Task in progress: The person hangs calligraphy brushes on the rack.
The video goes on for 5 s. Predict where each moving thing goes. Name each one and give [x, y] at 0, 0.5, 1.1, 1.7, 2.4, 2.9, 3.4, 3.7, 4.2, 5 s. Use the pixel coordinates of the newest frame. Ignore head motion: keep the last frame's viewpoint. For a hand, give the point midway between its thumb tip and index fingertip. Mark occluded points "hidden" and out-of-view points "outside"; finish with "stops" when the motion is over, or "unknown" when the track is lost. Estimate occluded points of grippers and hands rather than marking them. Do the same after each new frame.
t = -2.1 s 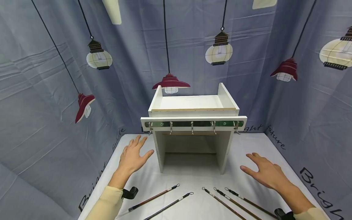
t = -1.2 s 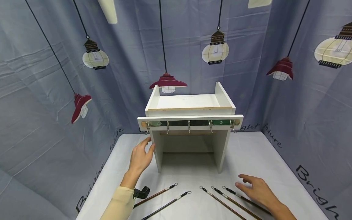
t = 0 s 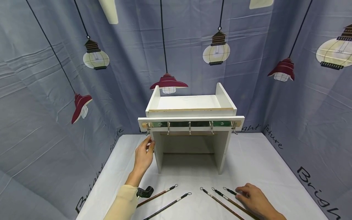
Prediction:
black calligraphy brush: [249, 203] [249, 203] [250, 195] [247, 186] [245, 183] [242, 176] [237, 171] [236, 168] [237, 165] [236, 165]
right hand: [240, 196] [239, 196] [241, 186] [237, 174] [235, 164] [236, 158] [237, 154] [238, 152] [241, 150] [240, 147]

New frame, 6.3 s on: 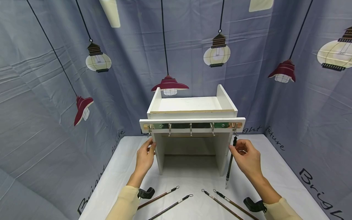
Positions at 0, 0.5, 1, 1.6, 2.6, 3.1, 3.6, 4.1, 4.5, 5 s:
brown calligraphy brush with black cap: [239, 207] [239, 207] [239, 207] [239, 207] [239, 207] [239, 207] [239, 207] [239, 208] [239, 204] [235, 195]
right hand: [238, 146] [237, 147] [240, 149] [243, 158] [236, 187] [228, 193] [227, 196] [228, 199] [229, 193] [226, 183]

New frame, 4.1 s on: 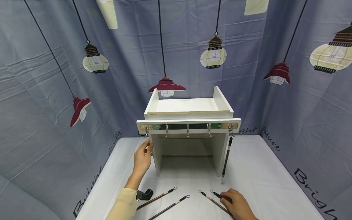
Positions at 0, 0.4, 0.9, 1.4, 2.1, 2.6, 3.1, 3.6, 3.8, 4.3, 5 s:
brown calligraphy brush with black cap: [235, 207] [235, 204] [232, 194] [228, 187] [224, 178] [220, 174] [216, 168] [214, 164] [214, 163] [213, 163] [209, 160]
right hand: [225, 199] [225, 194] [223, 183] [220, 174] [220, 163] [216, 158] [216, 154] [216, 149] [215, 148] stops

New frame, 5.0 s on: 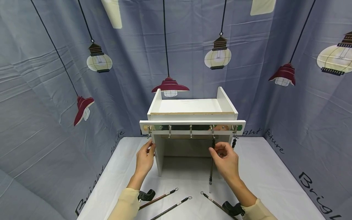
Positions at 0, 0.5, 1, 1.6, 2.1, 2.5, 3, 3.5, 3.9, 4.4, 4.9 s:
right hand: [217, 148] [216, 147] [216, 147] [225, 161] [235, 174] [228, 184] [217, 193] [212, 196] stops

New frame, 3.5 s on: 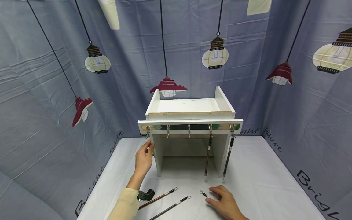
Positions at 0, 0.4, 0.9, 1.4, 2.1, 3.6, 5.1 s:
reddish-brown calligraphy brush with black cap: [223, 208] [223, 208] [223, 209] [223, 207] [218, 201] [207, 182] [193, 169]
right hand: [211, 195] [209, 198] [210, 199] [211, 197] [208, 189] [200, 165] [194, 151]

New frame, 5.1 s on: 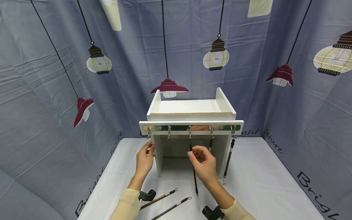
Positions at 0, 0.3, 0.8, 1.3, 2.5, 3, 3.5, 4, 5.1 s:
reddish-brown calligraphy brush with black cap: [194, 170] [194, 168] [193, 167] [191, 165] [190, 159] stops
right hand: [195, 152] [195, 149] [194, 147] [194, 146] [195, 148] [202, 151] [213, 151] [233, 150] [237, 142]

